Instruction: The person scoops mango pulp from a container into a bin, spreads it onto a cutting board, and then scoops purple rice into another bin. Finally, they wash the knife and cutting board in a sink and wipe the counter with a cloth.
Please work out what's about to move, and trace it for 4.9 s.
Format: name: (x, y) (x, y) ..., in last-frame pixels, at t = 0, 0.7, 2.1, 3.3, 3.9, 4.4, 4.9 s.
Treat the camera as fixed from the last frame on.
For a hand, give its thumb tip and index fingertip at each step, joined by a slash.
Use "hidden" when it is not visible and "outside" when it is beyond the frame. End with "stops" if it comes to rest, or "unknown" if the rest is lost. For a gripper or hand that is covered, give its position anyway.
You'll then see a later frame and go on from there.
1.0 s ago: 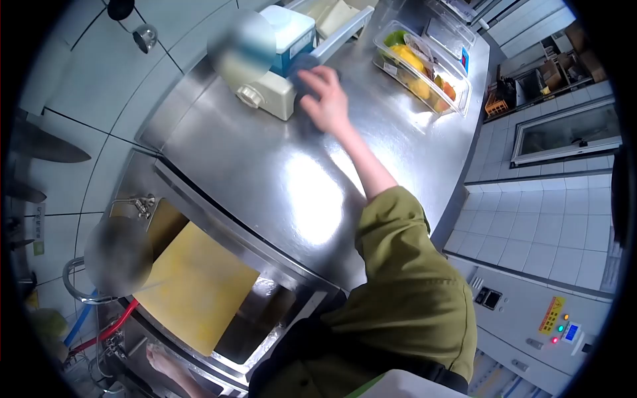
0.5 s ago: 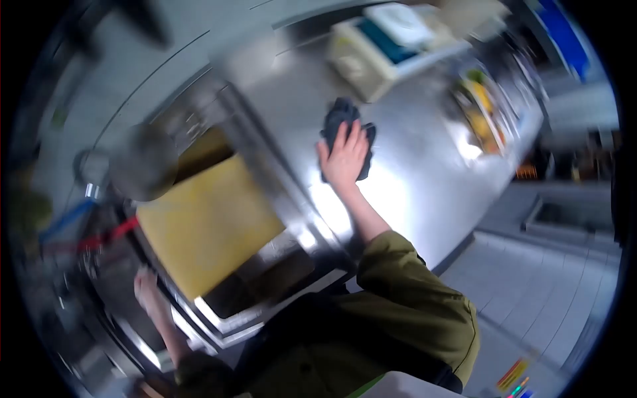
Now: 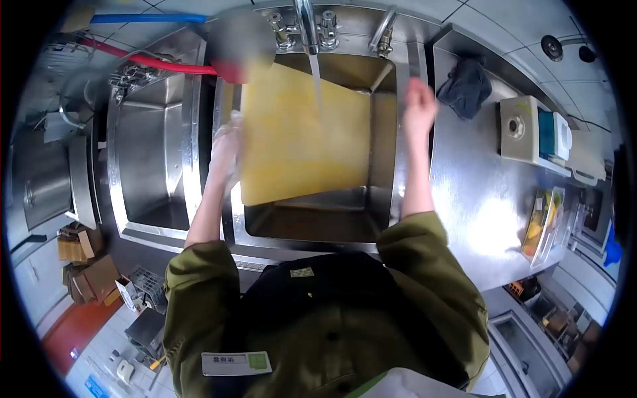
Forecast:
yellow cutting board: (302, 134) (332, 123) (261, 150) (361, 102) (392, 107) (408, 140) (338, 106)
left hand: (243, 122)/(244, 123) (287, 74)/(319, 74) (146, 154)/(159, 148) (240, 58)/(248, 63) (268, 77)/(267, 82) (283, 124)/(285, 118) (226, 101)/(221, 98)
right hand: (414, 87)/(414, 81) (320, 65)/(318, 51) (373, 147)/(362, 149) (469, 154)/(459, 147) (500, 166)/(493, 160) (533, 188)/(517, 183) (460, 148)/(447, 143)

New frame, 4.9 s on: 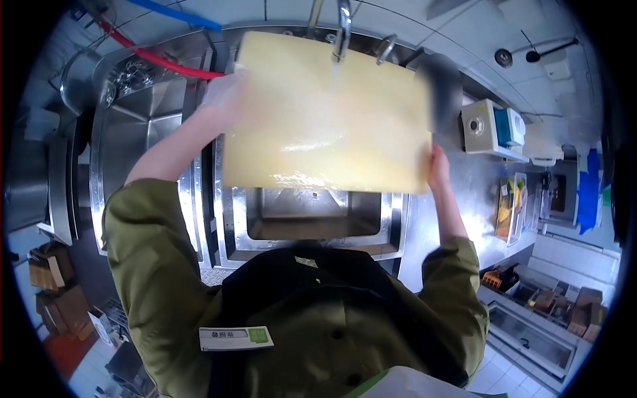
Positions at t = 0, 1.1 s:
yellow cutting board: (328, 117) (259, 142)
left hand: (253, 97)/(245, 94) (190, 109)/(181, 112)
right hand: (434, 144)/(423, 142) (331, 147)/(324, 154)

